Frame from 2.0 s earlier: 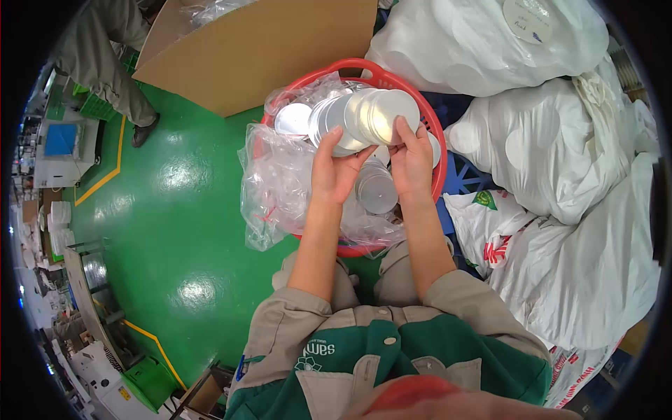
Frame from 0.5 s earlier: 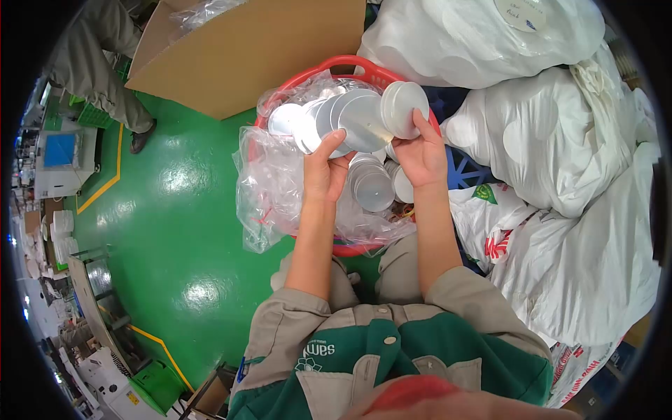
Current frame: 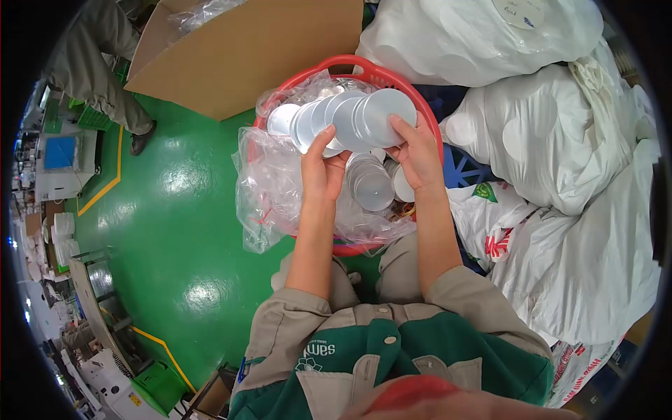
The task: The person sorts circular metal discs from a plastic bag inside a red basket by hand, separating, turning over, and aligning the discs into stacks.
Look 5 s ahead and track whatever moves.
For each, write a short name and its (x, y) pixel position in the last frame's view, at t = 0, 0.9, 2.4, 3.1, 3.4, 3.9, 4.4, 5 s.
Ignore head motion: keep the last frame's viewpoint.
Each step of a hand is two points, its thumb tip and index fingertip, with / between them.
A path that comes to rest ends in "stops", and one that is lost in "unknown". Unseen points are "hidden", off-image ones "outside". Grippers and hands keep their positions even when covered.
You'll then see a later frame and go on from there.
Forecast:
stack of silver metal discs: (357, 120) (354, 125) (354, 122) (359, 123) (359, 123) (367, 121) (368, 116) (375, 120)
left hand: (330, 128)/(329, 115) (341, 129)/(340, 114) (328, 124)/(336, 111) (317, 121)/(338, 109) (327, 122)/(341, 117) (326, 125)/(343, 113) (325, 122)/(331, 107) (323, 121)/(343, 109)
right hand: (396, 117)/(396, 107) (383, 122)/(380, 108) (389, 118)/(385, 104) (386, 120)/(384, 105) (389, 120)/(389, 105) (395, 117)/(394, 105) (420, 110)/(405, 99) (393, 115)/(396, 98)

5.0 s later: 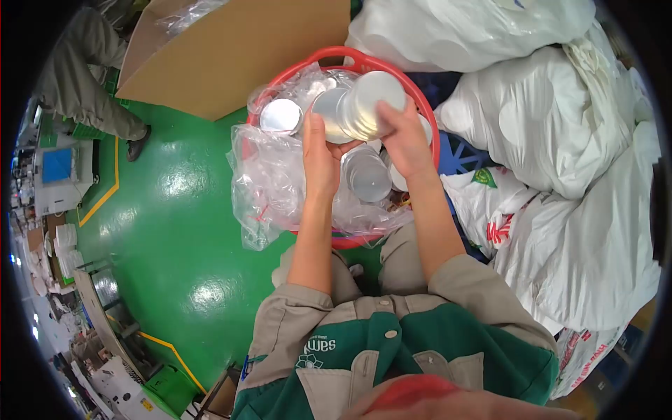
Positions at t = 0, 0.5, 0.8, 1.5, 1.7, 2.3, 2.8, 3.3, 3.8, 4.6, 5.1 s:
stack of silver metal discs: (359, 108) (354, 131) (321, 139) (412, 149) (413, 165) (406, 173) stops
stack of silver metal discs: (280, 117) (280, 117) (280, 117) (280, 117) (280, 117) (284, 116) (289, 119) (309, 108) (396, 89) (405, 87) (318, 133)
clear plastic bag of small discs: (313, 84) (313, 84) (313, 84) (313, 84) (313, 84) (313, 84) (313, 84) (313, 84) (329, 103) (318, 76) (294, 129)
left hand: (313, 114)/(333, 101) (355, 145)/(339, 110) (322, 145)/(307, 118) (412, 150)/(404, 129) (413, 169)/(409, 139) (291, 114)/(268, 104) (292, 124)/(266, 114) (317, 108)/(302, 92) (320, 123)/(303, 103) (229, 40)/(222, 38) (221, 102)/(228, 84)
right hand: (384, 104)/(386, 86) (359, 148)/(360, 102) (386, 128)/(394, 95) (450, 93)/(449, 86) (444, 94)/(441, 88) (405, 99)/(404, 94) (360, 117)/(357, 108) (346, 117)/(363, 93) (402, 91)/(407, 83) (412, 89)/(415, 83) (319, 142)/(335, 109)

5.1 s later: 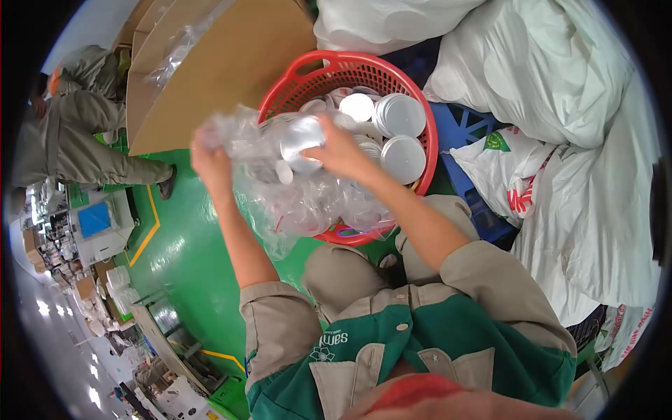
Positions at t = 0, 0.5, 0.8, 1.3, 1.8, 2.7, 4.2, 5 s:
stack of silver metal discs: (303, 144) (311, 198) (310, 199) hidden hidden hidden (277, 85) (284, 162)
stack of metal discs with center holes: (313, 109) (313, 109) (313, 109) (317, 108) (320, 107) (229, 168) (249, 155) (285, 130)
clear plastic bag of small discs: (268, 152) (303, 145) (303, 146) (322, 145) (324, 144) (287, 119) (314, 112) (263, 103)
left hand: (210, 144)/(209, 127) (272, 184)/(278, 184) (291, 112)/(287, 114) (313, 119)/(314, 109) (315, 107)/(315, 102) (223, 184)/(226, 172) (235, 165)/(242, 148) (279, 140)/(294, 125)
right hand: (303, 153)/(312, 117) (325, 209)/(292, 160) (327, 206)/(307, 187) (333, 202)/(314, 184) (331, 205)/(320, 187) (310, 99)/(287, 90) (291, 73)/(300, 52) (307, 145)/(308, 121)

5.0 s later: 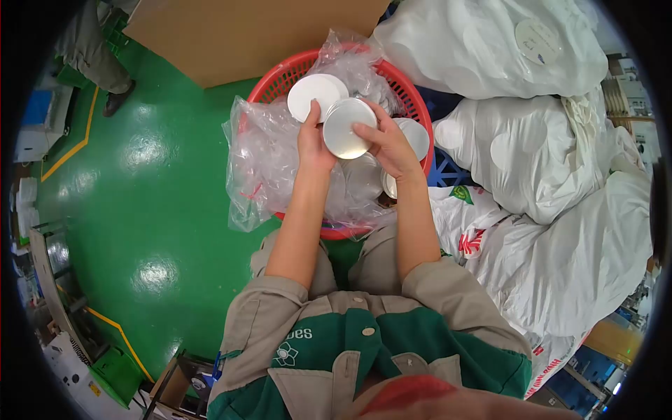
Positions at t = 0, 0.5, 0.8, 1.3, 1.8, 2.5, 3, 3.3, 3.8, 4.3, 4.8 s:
stack of silver metal discs: (350, 128) (367, 112) (385, 110) (386, 127) (377, 130) (282, 100) (288, 102) stops
stack of metal discs with center holes: (316, 98) (309, 94) (332, 101) (360, 104) (349, 103) (140, 408) outside (123, 418) (124, 411) (88, 279) (322, 85)
clear plastic bag of small discs: (357, 73) (357, 73) (357, 73) (357, 73) (357, 73) (357, 73) (357, 73) (325, 96) (334, 95) (335, 99) (364, 74)
left hand: (311, 103)/(327, 98) (308, 103)/(309, 89) (329, 107)/(329, 96) (359, 112)/(343, 71) (318, 100)/(350, 92) (113, 385)/(106, 400) outside outside (154, 419)/outside (87, 279)/(59, 270) (327, 97)/(320, 61)
right hand: (359, 125)/(357, 104) (381, 111)/(384, 93) (410, 103)/(390, 91) (405, 110)/(392, 101) (385, 114)/(383, 101) (282, 92)/(296, 87) (285, 93)/(298, 82) (341, 62)/(340, 45) (342, 75)/(352, 72) (342, 74)/(338, 68) (361, 87)/(361, 71)

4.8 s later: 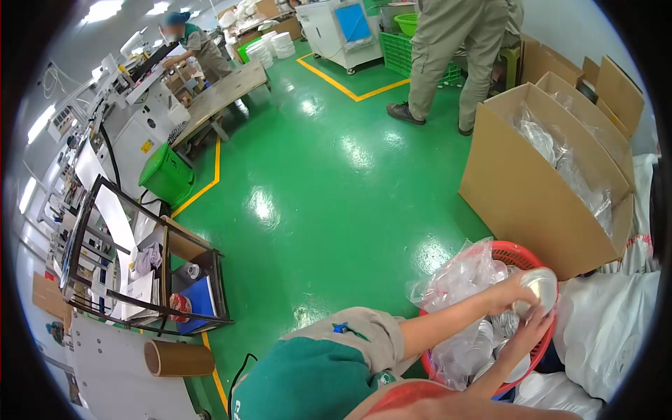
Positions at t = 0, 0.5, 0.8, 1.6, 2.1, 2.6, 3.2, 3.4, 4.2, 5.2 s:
stack of metal discs with center holes: (536, 292) (528, 319) (528, 320) (528, 312) (528, 310) (524, 308) (520, 302) (524, 308) (520, 326) (526, 318)
left hand: (537, 302)/(549, 281) (526, 312)/(534, 315) (526, 316)/(531, 312) (526, 314)/(531, 300) (521, 308)/(528, 300) (520, 312)/(526, 300) (517, 311)/(520, 305) (527, 312)/(529, 302) (521, 331)/(524, 321) (523, 316)/(526, 309)
right hand: (546, 311)/(550, 303) (533, 328)/(542, 324) (541, 334)/(547, 327) (541, 330)/(546, 323) (539, 330)/(543, 325) (552, 351)/(557, 346) (543, 342)/(553, 338) (531, 371)/(538, 366) (554, 370)/(559, 368) (538, 346)/(544, 337)

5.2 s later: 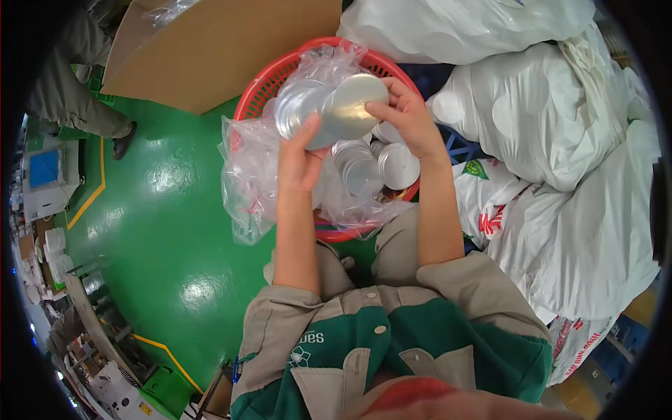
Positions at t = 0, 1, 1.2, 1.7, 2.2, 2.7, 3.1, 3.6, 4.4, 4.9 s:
stack of metal discs with center holes: (320, 111) (327, 111) (321, 112) (319, 115) (310, 113) (277, 119) (304, 116) (310, 112) stops
left hand: (312, 118)/(313, 104) (299, 114)/(319, 101) (306, 120)/(306, 103) (298, 119)/(302, 102) (299, 120)/(291, 100) (274, 121)/(259, 105) (297, 120)/(285, 102) (279, 113)/(296, 97) (265, 114)/(289, 93) (270, 113)/(296, 95)
right hand: (371, 107)/(368, 90) (361, 107)/(361, 97) (366, 104)/(364, 92) (368, 105)/(363, 92) (372, 103)/(366, 91) (362, 159)/(357, 151) (363, 105)/(363, 106) (355, 105)/(347, 92) stops

